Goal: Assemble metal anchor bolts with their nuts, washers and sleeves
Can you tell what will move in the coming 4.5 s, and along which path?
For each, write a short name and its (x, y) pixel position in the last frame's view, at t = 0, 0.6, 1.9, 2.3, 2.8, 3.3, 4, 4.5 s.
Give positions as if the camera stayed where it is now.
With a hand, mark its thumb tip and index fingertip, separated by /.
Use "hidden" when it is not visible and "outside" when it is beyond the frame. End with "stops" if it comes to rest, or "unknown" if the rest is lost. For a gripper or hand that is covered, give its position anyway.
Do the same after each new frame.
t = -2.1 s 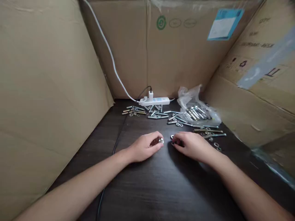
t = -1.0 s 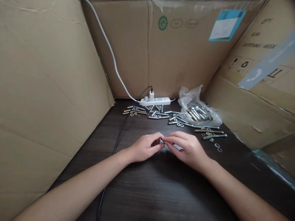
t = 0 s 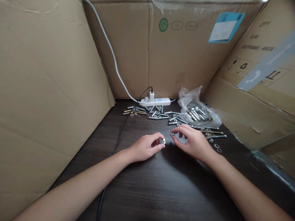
silver hex nut: (172, 134) (164, 140) (165, 142) (164, 141) (165, 141) (165, 141) (164, 141) (169, 143)
right hand: (174, 138)/(172, 135) (168, 144)/(163, 140) (169, 145)/(165, 142) (166, 146)/(170, 144) (168, 145)/(166, 142) (168, 145)/(165, 141) (168, 147)/(164, 141) (167, 145)/(170, 145)

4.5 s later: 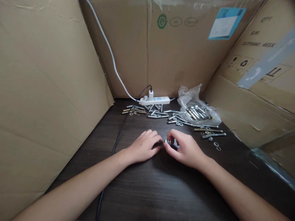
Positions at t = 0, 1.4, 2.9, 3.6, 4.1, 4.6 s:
silver hex nut: (168, 142) (175, 135) stops
left hand: (161, 146)/(161, 146) (162, 142)/(158, 141) (161, 142)/(158, 141) (161, 141)/(160, 140) (160, 137)/(160, 143) (161, 140)/(160, 141)
right hand: (166, 144)/(169, 144) (175, 128)/(180, 140) (172, 130)/(182, 142) (174, 129)/(181, 141) stops

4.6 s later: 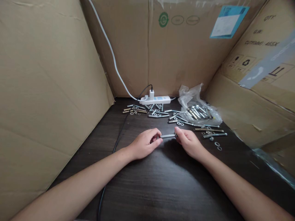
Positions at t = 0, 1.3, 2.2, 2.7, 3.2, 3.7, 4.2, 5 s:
silver anchor bolt with sleeve: (168, 136) (169, 136) (168, 137) (168, 137) (168, 137) (168, 138) (162, 135) (207, 106)
silver hex nut: (176, 135) (176, 135) (175, 136) (176, 137) (176, 137) (176, 137) (162, 130) hidden
left hand: (162, 139)/(161, 140) (162, 141)/(161, 140) (161, 137)/(160, 142) (163, 142)/(161, 141) (161, 137)/(161, 144) (163, 141)/(161, 143) (164, 145)/(159, 147) (161, 147)/(160, 151)
right hand: (175, 128)/(182, 141) (175, 128)/(182, 141) (174, 129)/(181, 141) (175, 129)/(182, 142) (174, 129)/(182, 142) (174, 128)/(182, 142) (164, 139)/(162, 137) (207, 108)/(208, 109)

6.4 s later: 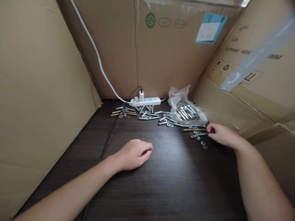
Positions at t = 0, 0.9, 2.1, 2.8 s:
long silver anchor bolt with sleeve: (200, 135) (195, 135) (184, 137) (159, 145)
left hand: (150, 152)/(149, 156) (150, 152)/(149, 156) (151, 152)/(150, 156) (150, 148)/(149, 148)
right hand: (211, 135)/(210, 134) (205, 135)/(201, 136) (193, 133)/(190, 133) (168, 142)/(166, 142)

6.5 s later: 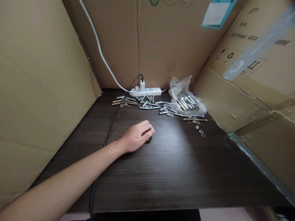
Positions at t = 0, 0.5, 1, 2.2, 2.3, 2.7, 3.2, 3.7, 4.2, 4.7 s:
long silver anchor bolt with sleeve: (151, 131) (151, 133) (151, 132) (150, 132) (151, 132) (150, 132) (147, 127) (150, 130) stops
flat metal washer: (201, 131) (201, 131) (201, 131) (201, 132) (202, 131) (211, 118) (187, 113) (153, 128) (151, 130) hidden
left hand: (154, 131)/(152, 138) (154, 131)/(152, 137) (153, 130)/(151, 137) (153, 130)/(151, 137) (153, 130)/(151, 137) (153, 130)/(150, 138) (150, 126)/(148, 135) (151, 130)/(148, 136) (154, 136)/(150, 137) (151, 132)/(153, 134)

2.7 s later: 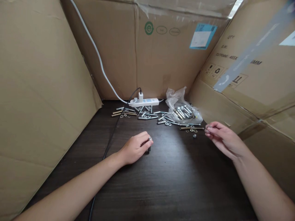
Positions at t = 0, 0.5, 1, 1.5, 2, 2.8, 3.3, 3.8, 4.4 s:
long silver anchor bolt with sleeve: (150, 143) (146, 137) (149, 141) (149, 143) (150, 142) stops
flat metal washer: (206, 128) (183, 124) (153, 139) (151, 141) hidden hidden hidden hidden hidden
left hand: (152, 141)/(150, 148) (149, 137)/(148, 146) (151, 141)/(147, 147) (153, 146)/(150, 148) (151, 142)/(153, 144) (155, 152)/(153, 150) (152, 142)/(153, 141) (153, 144)/(155, 142) (153, 143)/(157, 139)
right hand: (206, 129)/(209, 128) (184, 126)/(187, 126) (155, 139)/(155, 144) (152, 140)/(157, 147) (163, 130)/(161, 131) (160, 135)/(154, 136) (153, 139)/(152, 144) stops

